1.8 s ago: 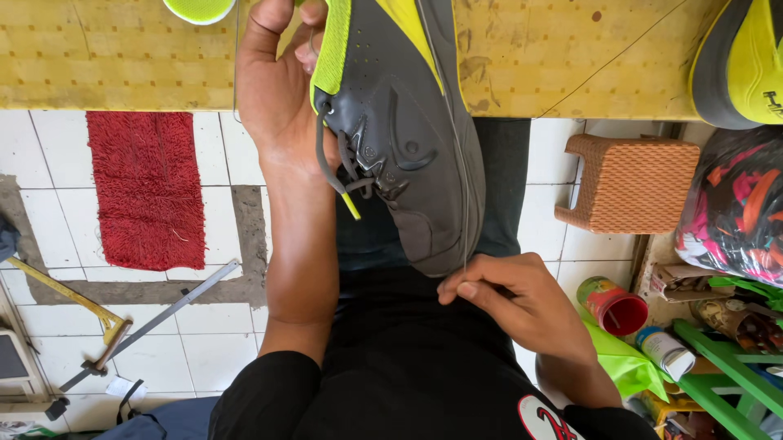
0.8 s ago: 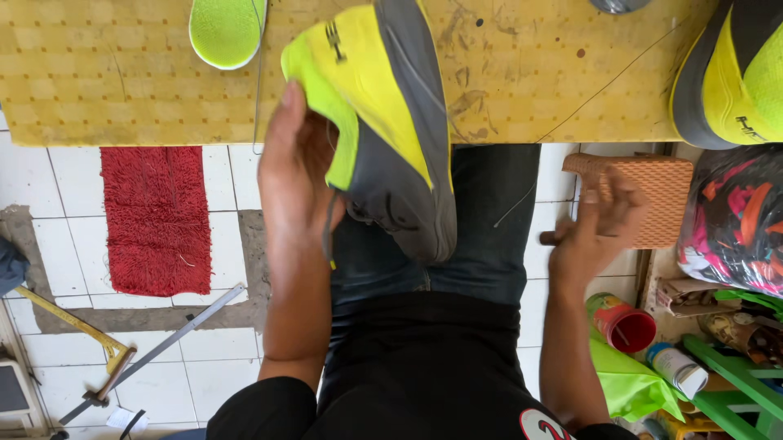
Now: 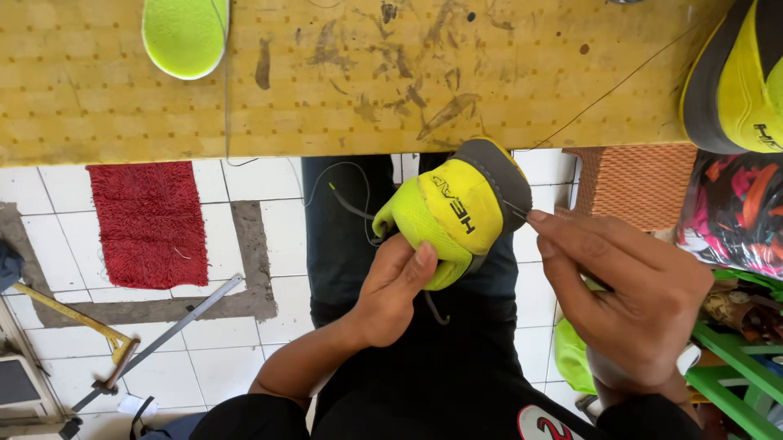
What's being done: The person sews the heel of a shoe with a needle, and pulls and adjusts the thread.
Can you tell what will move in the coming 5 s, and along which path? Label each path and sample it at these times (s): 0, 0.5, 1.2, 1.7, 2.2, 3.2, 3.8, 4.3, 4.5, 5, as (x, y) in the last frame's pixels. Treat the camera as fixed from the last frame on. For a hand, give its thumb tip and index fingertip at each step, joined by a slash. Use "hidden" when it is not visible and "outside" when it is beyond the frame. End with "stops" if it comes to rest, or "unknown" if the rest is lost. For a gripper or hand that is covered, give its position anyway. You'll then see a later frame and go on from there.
gray and neon yellow sneaker: (459, 214) (454, 213) (455, 208) (440, 219) (435, 239) (455, 228) (451, 221) (453, 218) (454, 219) (444, 214)
wooden-handled sewing awl: (551, 227) (536, 223) (539, 219) (529, 222) hidden hidden (694, 194) (618, 247) (704, 303) (558, 236)
gray sewing thread: (514, 209) (494, 218) (511, 213) (339, 176) (320, 176) (328, 175) (552, 172) (542, 202) (542, 202) (501, 190)
left hand: (430, 248)/(465, 232) (419, 248)/(454, 221) (440, 249)/(473, 227) (454, 279)/(476, 242) (366, 314)/(372, 309) (468, 280)/(478, 262) (447, 250)/(449, 251) (445, 258)/(446, 255) (444, 255)/(451, 246) (437, 252)/(453, 232)
right hand: (544, 225)/(533, 221) (536, 219)/(530, 216) (539, 219)/(538, 218) (510, 215)/(528, 216) (537, 243)/(553, 229) (578, 229)/(549, 213) (694, 196)/(681, 191) (622, 240)/(603, 265) (648, 310)/(624, 263) (532, 202)/(516, 208)

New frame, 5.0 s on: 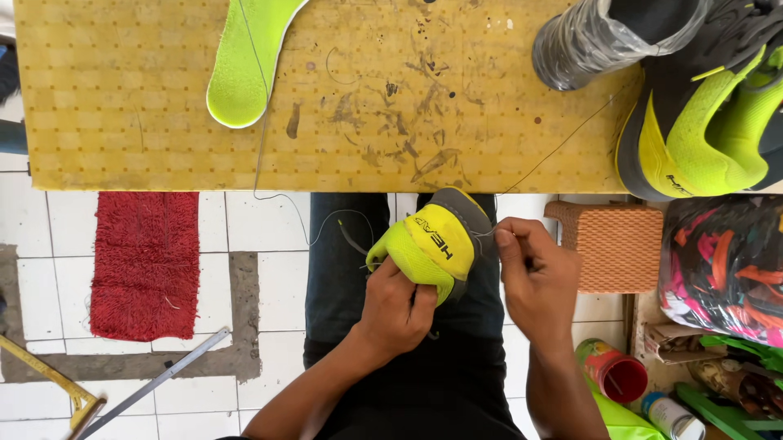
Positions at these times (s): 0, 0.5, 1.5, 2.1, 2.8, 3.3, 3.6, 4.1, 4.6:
wooden-handled sewing awl: (529, 259) hidden hidden hidden hidden hidden (522, 255) (508, 280) (509, 271)
gray sewing thread: (485, 235) (499, 251) (469, 243) (471, 252) (471, 249) (474, 249) (496, 222) (480, 226) (480, 227)
left hand: (428, 276)/(442, 261) (420, 276)/(430, 269) (384, 276)/(391, 282) (410, 273)/(391, 285) (430, 252)/(439, 241) (435, 261)/(442, 251) (415, 272)/(420, 283) (443, 274)/(438, 281) (440, 275)/(440, 277)
right hand: (506, 231)/(493, 237) (543, 249)/(542, 243) (450, 264)/(450, 254) (447, 263)/(480, 270) (450, 263)/(478, 265) (455, 265)/(485, 262) (535, 225)/(553, 224) (494, 266)/(485, 255) (490, 256)/(480, 246)

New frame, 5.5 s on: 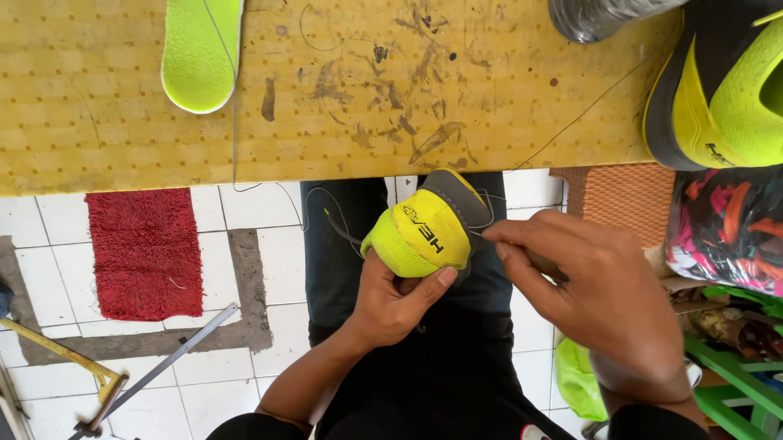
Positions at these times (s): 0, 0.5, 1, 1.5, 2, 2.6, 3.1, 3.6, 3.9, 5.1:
gray and neon yellow sneaker: (428, 229) (419, 234) (433, 236) (434, 235) (435, 234) (453, 232) (451, 228) (452, 229) (455, 231) (450, 236)
wooden-handled sewing awl: (526, 254) (507, 235) hidden hidden hidden (545, 237) (548, 254) (549, 273) (551, 275) (554, 249)
gray sewing thread: (489, 210) (315, 203) (310, 206) (317, 205) (317, 204) (518, 218) (513, 224) (509, 229) (511, 230) (511, 223)
left hand: (451, 270)/(451, 248) (449, 273)/(445, 260) (372, 296)/(380, 290) (438, 258)/(449, 237) (444, 260)/(450, 237) (444, 258)/(452, 232) (450, 256)/(453, 248) (438, 262)/(425, 270) (411, 263)/(390, 292) (465, 277)/(472, 262)
right hand: (504, 247)/(485, 234) (480, 235)/(495, 235) (498, 237)/(520, 241) (488, 231)/(509, 233) (501, 235)/(516, 240) (517, 228)/(564, 243) (509, 245)/(530, 256) (524, 253)/(517, 243) (527, 256)/(515, 242) (529, 239)/(527, 235)

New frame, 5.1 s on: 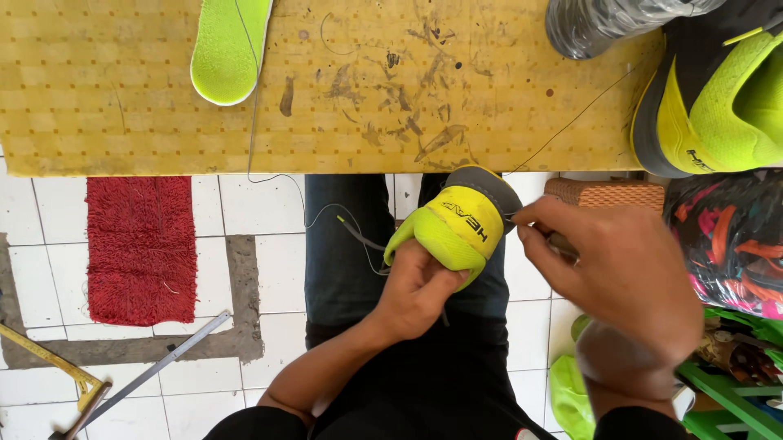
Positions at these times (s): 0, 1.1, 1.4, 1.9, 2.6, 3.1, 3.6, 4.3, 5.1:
gray and neon yellow sneaker: (453, 227) (442, 230) (439, 229) (437, 227) (436, 231) (427, 228) (418, 231) (392, 232) (395, 179)
wooden-handled sewing awl: (551, 238) hidden hidden (517, 210) (541, 250) (533, 263) (526, 221) (557, 261) hidden
gray sewing thread: (510, 215) (337, 214) (331, 215) (494, 209) (491, 216) (485, 225) (469, 204) (488, 223) (444, 95)
left hand: (466, 266)/(473, 252) (481, 281)/(471, 247) (478, 276)/(463, 262) (464, 265)/(458, 241) (464, 264)/(452, 241) (446, 258)/(443, 241) (431, 250)/(437, 236) (375, 215)/(401, 211) (365, 149)/(392, 178)
right hand: (527, 229)/(525, 226) (538, 226)/(517, 219) (540, 236)/(511, 232) (530, 204)/(508, 208) (531, 224)/(514, 230) (548, 241)/(537, 257) (485, 206)/(479, 186) (551, 287)/(550, 292) (410, 139)/(437, 64)

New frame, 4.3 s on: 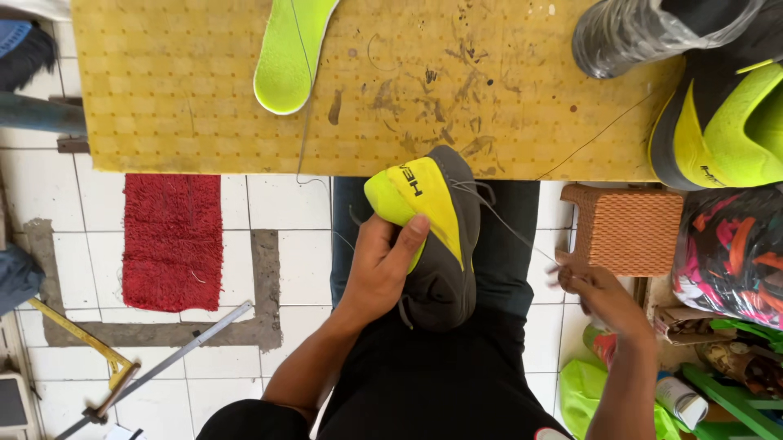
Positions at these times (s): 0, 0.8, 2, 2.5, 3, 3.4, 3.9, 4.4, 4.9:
gray and neon yellow sneaker: (428, 232) (433, 187) (438, 177) (441, 169) (438, 176) (443, 172) (445, 174) (444, 170) (447, 166)
wooden-handled sewing awl: (573, 263) hidden hidden hidden (581, 166) (573, 159) (563, 149) (567, 135) (565, 130)
gray sewing thread: (508, 226) (475, 124) (472, 173) (482, 170) (497, 119) (483, 163) (485, 160) (486, 155) (488, 150)
left hand: (414, 217)/(436, 214) (408, 160)/(428, 184) (426, 208)/(435, 179) (432, 188)/(437, 162) (415, 179)/(431, 164) (428, 177)/(433, 165) (432, 179)/(438, 162) (435, 173)/(445, 165) (441, 169)/(454, 162)
right hand: (567, 287)/(565, 292) (449, 153)/(473, 88) (468, 171)/(488, 166) (471, 165)/(505, 169) (595, 114)/(616, 108) (539, 218)/(502, 186) (526, 132)/(509, 123) (524, 124)/(508, 119) (524, 122)/(508, 118)

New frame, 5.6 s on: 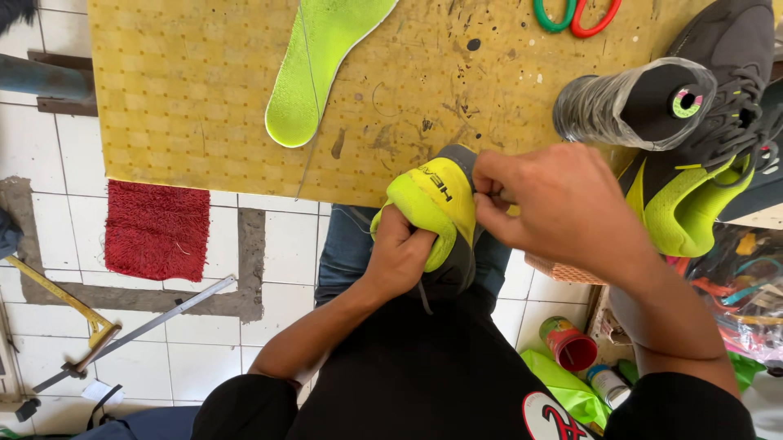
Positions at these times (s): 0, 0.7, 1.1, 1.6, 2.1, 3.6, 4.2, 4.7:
gray and neon yellow sneaker: (434, 218) (457, 218) (452, 218) (452, 220) (456, 221) (436, 221) (434, 223) (448, 222)
wooden-handled sewing awl: (504, 197) hidden hidden hidden hidden (580, 185) (555, 232) (569, 210)
gray sewing thread: (306, 169) (306, 169) (306, 169) (306, 169) (410, 261) (506, 182) (489, 196) (489, 187)
left hand: (440, 218)/(443, 233) (446, 253)/(438, 266) (439, 231)/(439, 250) (445, 233)/(446, 250) (424, 272)/(423, 273) (427, 225)/(443, 215) (416, 223)/(422, 229) (419, 213)/(435, 219)
right hand: (485, 198)/(493, 197) (512, 194)/(532, 193) (511, 195)/(536, 197) (516, 201)/(532, 201) (517, 197)/(531, 204) (534, 175)/(565, 152) (536, 207)/(527, 220) (529, 191)/(520, 182)

